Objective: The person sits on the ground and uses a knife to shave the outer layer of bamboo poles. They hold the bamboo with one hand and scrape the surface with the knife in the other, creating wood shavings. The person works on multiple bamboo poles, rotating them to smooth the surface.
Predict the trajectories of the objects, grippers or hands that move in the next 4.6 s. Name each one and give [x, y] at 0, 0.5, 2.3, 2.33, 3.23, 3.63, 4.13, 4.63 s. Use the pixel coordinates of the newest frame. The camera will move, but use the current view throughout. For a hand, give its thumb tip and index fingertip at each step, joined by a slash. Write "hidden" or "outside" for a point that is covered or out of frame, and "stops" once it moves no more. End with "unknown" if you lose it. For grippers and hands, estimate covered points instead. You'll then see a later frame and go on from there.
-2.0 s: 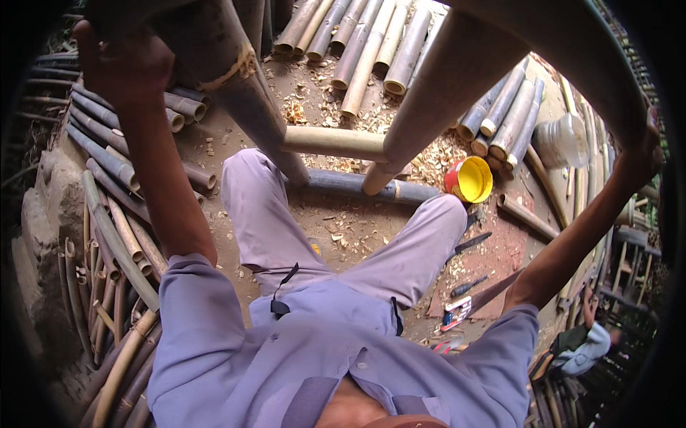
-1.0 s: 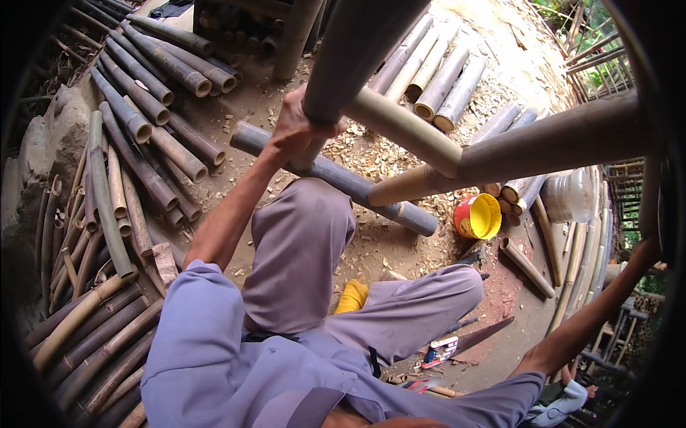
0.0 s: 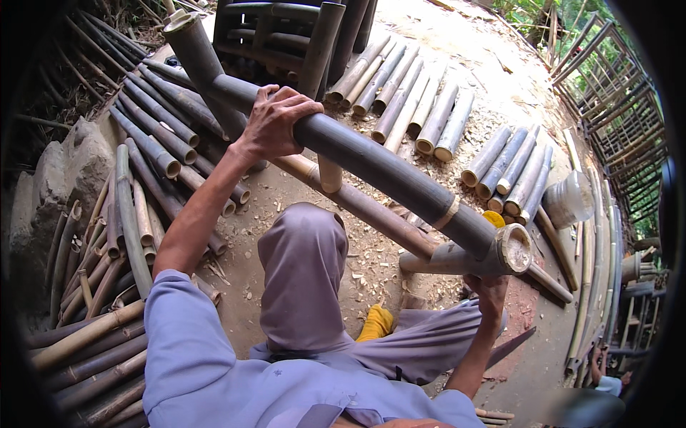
joined bamboo frame: [334, 173] [328, 179] [278, 71] [282, 73] [283, 108] stops
left hand: [300, 139]/[320, 112] [273, 160]/[286, 143] [264, 48]/[256, 37] [274, 55]/[272, 41] [295, 171]/[296, 170] [337, 199]/[340, 195] [315, 279]/[319, 271] [270, 328]/[270, 323]
right hand: [465, 278]/[478, 256] [457, 276]/[476, 254] [293, 86]/[316, 69] [296, 83]/[318, 66] [316, 111]/[331, 90] [391, 179]/[387, 167] [486, 291]/[491, 268] [484, 308]/[490, 285]

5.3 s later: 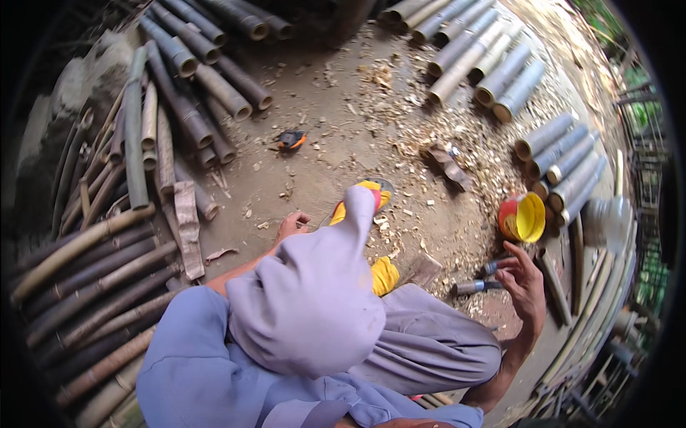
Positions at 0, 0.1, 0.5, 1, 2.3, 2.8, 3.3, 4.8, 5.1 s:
grey-green bamboo pole: [133, 128] [133, 128] [133, 128] [133, 137] [100, 149] [105, 148] [111, 147] [145, 141] [144, 140]
left hand: [305, 236]/[304, 228] [298, 225]/[299, 216] [276, 206]/[273, 196] [148, 185]/[127, 186] [261, 239]/[240, 219] [265, 244]/[264, 232] [281, 229]/[253, 208] [171, 185]/[174, 192] [171, 185]/[174, 191]
right hand: [498, 273]/[506, 244] [496, 271]/[503, 242] [506, 260]/[512, 235] [505, 243]/[511, 223] [506, 257]/[512, 236] [508, 261]/[514, 240] [504, 257]/[511, 237] [514, 255]/[519, 236] [514, 257]/[521, 238]

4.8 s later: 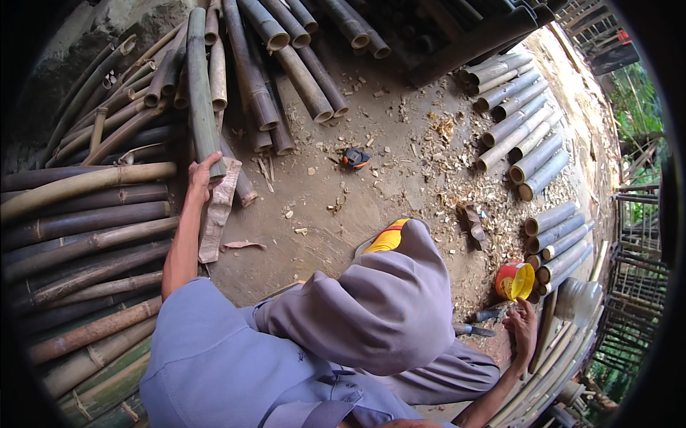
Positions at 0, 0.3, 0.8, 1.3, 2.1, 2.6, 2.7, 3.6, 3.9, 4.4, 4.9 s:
grey-green bamboo pole: [199, 91] [199, 90] [200, 91] [201, 87] [199, 99] [267, 106] [277, 108] [244, 121] stops
green and tan bamboo pole: [196, 115] [196, 115] [196, 115] [196, 115] [196, 115] [196, 115] [196, 115] [200, 103] [197, 95] [214, 149] [279, 185]
left hand: [219, 152]/[214, 159] [220, 153]/[215, 159] [220, 151]/[213, 156] [227, 150]/[208, 157] [220, 151]/[210, 153] [292, 168]/[281, 167] [308, 169]/[297, 170] [211, 114]/[189, 117] [197, 115]/[196, 130] [235, 184]/[251, 189] [347, 254]/[347, 248]
right hand: [512, 311]/[518, 298] [512, 313]/[518, 300] [512, 313]/[518, 301] [512, 314]/[518, 302] [514, 312]/[517, 301] [517, 305]/[523, 294] [518, 304]/[523, 293] [512, 318]/[516, 308] [513, 325]/[518, 316] [514, 311]/[519, 300] [512, 326]/[517, 317]

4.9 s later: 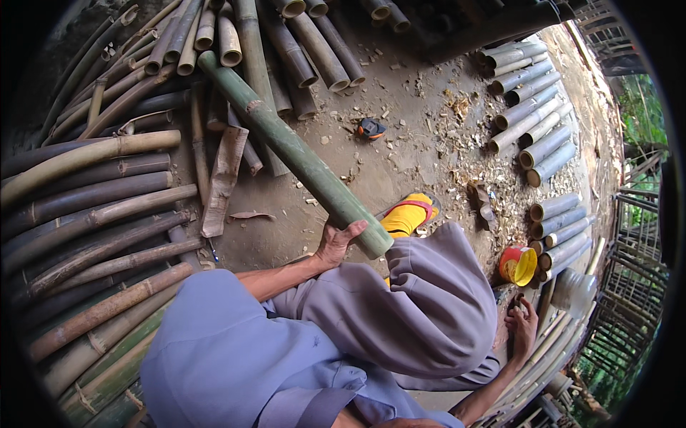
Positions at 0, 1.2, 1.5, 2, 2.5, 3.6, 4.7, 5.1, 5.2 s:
green and tan bamboo pole: [295, 152] [272, 67] [272, 67] [272, 67] [272, 67] [272, 67] [280, 94] [278, 100] [276, 100]
long pale notched wooden block: [223, 181] [223, 181] [217, 172] [315, 160] [459, 198] [441, 211] stops
short dark notched wooden block: [482, 204] [482, 204] [482, 204] [482, 204] [480, 207] [461, 217] stops
large curved knife: [482, 309] [482, 309] [482, 309] [482, 309] [482, 309] [475, 311] [539, 376] [555, 375] [555, 368]
left hand: [363, 226]/[361, 220] [272, 133]/[248, 119] [225, 193]/[202, 175] [324, 186]/[319, 148] [426, 212]/[443, 188] [276, 127]/[257, 113] [308, 117]/[301, 121] [310, 129]/[294, 135] [305, 131]/[288, 137]
right hand: [517, 307]/[521, 299] [508, 322]/[514, 313] [510, 308]/[517, 299] [471, 247]/[481, 239] [464, 226]/[478, 225] [452, 306]/[458, 316] [518, 360]/[524, 362] [530, 368]/[538, 361] [528, 362]/[537, 355]

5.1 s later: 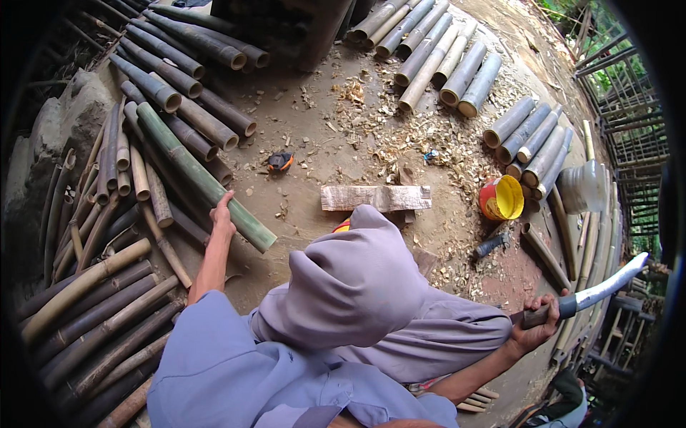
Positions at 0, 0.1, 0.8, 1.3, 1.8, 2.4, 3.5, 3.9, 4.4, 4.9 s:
green and tan bamboo pole: [202, 179] [202, 179] [202, 179] [195, 174] [196, 175] [197, 175] [261, 104] [314, 88] [295, 111] [310, 114]
large curved knife: [590, 296] [586, 290] [578, 280] [574, 286] [571, 289] [570, 288] [576, 285] [576, 280] [569, 272] [428, 192]
left hand: [234, 190]/[229, 200] [232, 193]/[227, 204] [227, 187]/[221, 196] [227, 183]/[221, 195] [228, 183]/[220, 194] [223, 179]/[214, 195] [290, 117]/[276, 115] [335, 79]/[328, 72] [271, 66]/[275, 64] [303, 66]/[312, 58]
right hand: [555, 304]/[565, 290] [549, 299]/[559, 285] [543, 291]/[552, 278] [541, 296]/[549, 283] [542, 298]/[549, 284] [540, 297]/[547, 285] [546, 295]/[552, 281] [548, 292]/[554, 279] [528, 281]/[536, 276] [413, 232]/[426, 226]

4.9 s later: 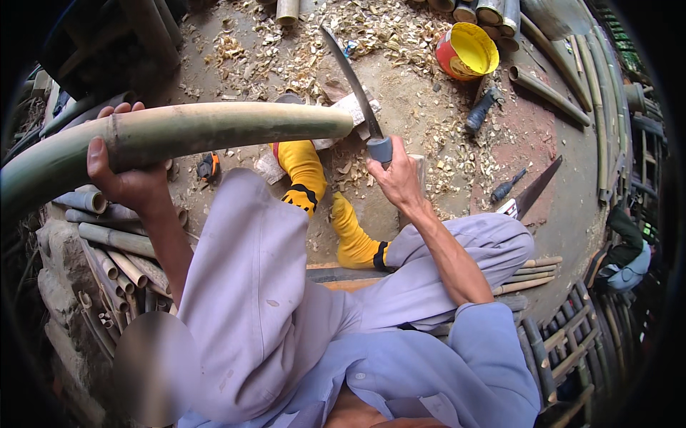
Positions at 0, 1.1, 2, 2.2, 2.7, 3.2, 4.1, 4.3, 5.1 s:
green and tan bamboo pole: [171, 132] [179, 121] [180, 130] [183, 128] [162, 115] [152, 124] [179, 120] [195, 112] [200, 104]
large curved knife: [361, 98] [350, 105] [353, 96] [346, 107] [370, 117] [373, 105] [366, 92] [388, 81] [373, 80]
left hand: [93, 147]/[108, 111] [85, 132]/[93, 86] [85, 145]/[101, 108] [87, 154]/[98, 114] [109, 124]/[115, 99] [119, 105]/[118, 100] [109, 119]/[118, 106] [100, 112]/[113, 99] [95, 93]/[111, 74]
right hand: [370, 156]/[383, 139] [360, 156]/[374, 142] [361, 150]/[376, 137] [357, 152]/[371, 138] [408, 169]/[411, 145] [381, 154]/[396, 133] [379, 154]/[392, 133] [366, 139]/[387, 118] [370, 141]/[387, 121]

